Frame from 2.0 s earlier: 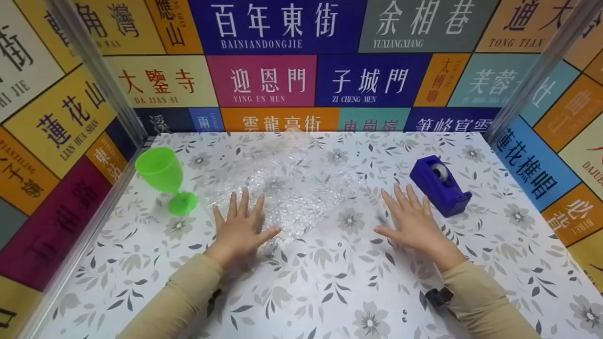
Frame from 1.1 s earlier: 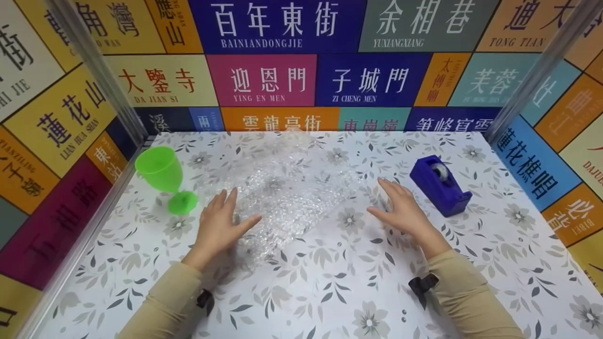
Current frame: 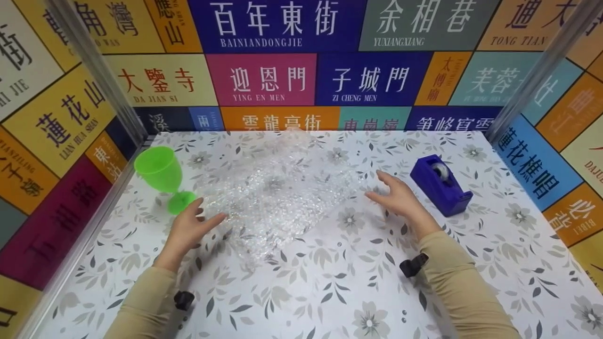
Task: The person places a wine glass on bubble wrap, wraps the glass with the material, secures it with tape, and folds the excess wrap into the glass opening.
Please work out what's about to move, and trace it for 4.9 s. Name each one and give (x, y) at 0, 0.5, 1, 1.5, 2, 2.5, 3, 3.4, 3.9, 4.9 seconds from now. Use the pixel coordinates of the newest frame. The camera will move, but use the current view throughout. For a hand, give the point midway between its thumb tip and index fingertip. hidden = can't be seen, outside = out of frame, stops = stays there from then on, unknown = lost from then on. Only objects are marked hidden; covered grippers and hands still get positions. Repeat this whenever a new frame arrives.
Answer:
clear bubble wrap sheet: (281, 190) (281, 190) (281, 190) (281, 190) (283, 190) (290, 191) (308, 191) (322, 195) (326, 201) (327, 208)
left hand: (219, 201) (217, 207) (220, 209) (224, 211) (219, 210) (221, 201) (239, 184) (252, 179) (260, 179) (260, 188)
right hand: (377, 177) (375, 174) (374, 173) (370, 171) (370, 178) (378, 183) (403, 185) (415, 199) (414, 222) (420, 247)

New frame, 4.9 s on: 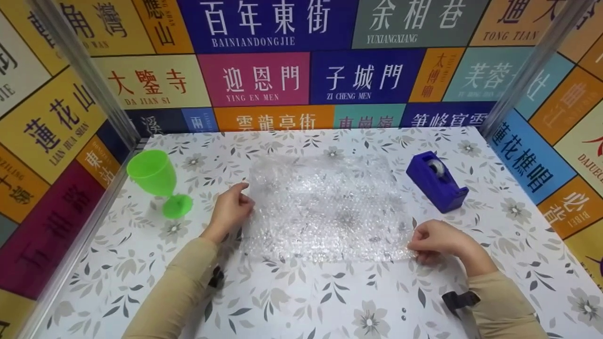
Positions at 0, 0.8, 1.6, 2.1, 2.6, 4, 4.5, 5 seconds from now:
left hand: (256, 190) (255, 192) (254, 191) (252, 193) (253, 193) (202, 195) (179, 194) (171, 192)
right hand: (418, 244) (408, 215) (390, 208) (386, 217) (387, 222) unknown

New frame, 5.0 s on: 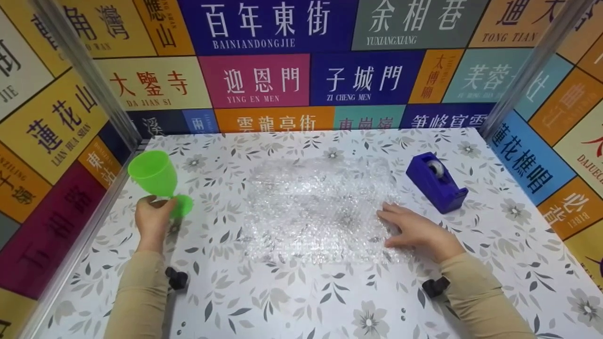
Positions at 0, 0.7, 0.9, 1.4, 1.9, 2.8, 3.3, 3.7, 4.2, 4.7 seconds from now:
green plastic wine glass: (158, 181) (159, 181) (161, 183) (165, 181) (171, 180) (180, 177) (198, 173) (215, 174) (236, 180) (250, 192)
left hand: (172, 192) (175, 190) (176, 191) (181, 191) (186, 190) (196, 189) (211, 186) (227, 187) (244, 196) (257, 207)

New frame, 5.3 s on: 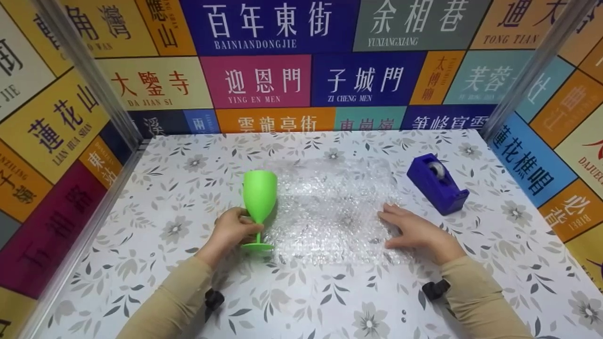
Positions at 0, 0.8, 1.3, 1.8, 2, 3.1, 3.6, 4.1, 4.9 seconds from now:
green plastic wine glass: (260, 202) (266, 206) (273, 206) stops
left hand: (264, 217) (271, 223) (279, 224) stops
right hand: (387, 224) (388, 224) (388, 224) (387, 223) (386, 223) (347, 209) (323, 207) (303, 208) (285, 207)

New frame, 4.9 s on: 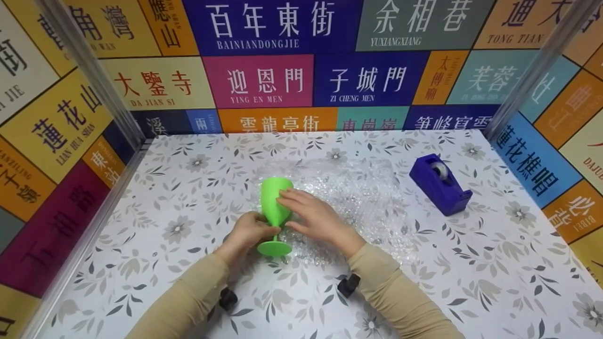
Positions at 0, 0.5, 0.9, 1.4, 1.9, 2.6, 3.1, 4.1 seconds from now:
left hand: (281, 223) (282, 223) (283, 223) (282, 222) (271, 213) (253, 200) (251, 196) (261, 195)

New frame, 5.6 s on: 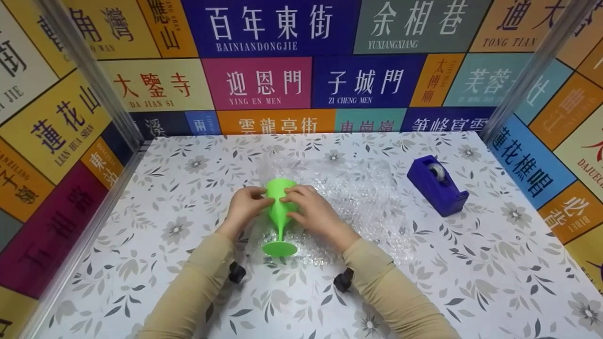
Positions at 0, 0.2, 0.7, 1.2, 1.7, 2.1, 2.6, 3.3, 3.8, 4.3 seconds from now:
green plastic wine glass: (281, 207) (282, 207) (285, 207) (289, 207) (292, 207) (294, 207) (297, 208) (300, 208) stops
left hand: (277, 190) (278, 191) (282, 190) (292, 194) (295, 194) (298, 194) (303, 196) (307, 197) (313, 199) (313, 194)
right hand: (290, 203) (291, 202) (296, 202) (301, 201) (310, 189) (315, 188) (315, 190) stops

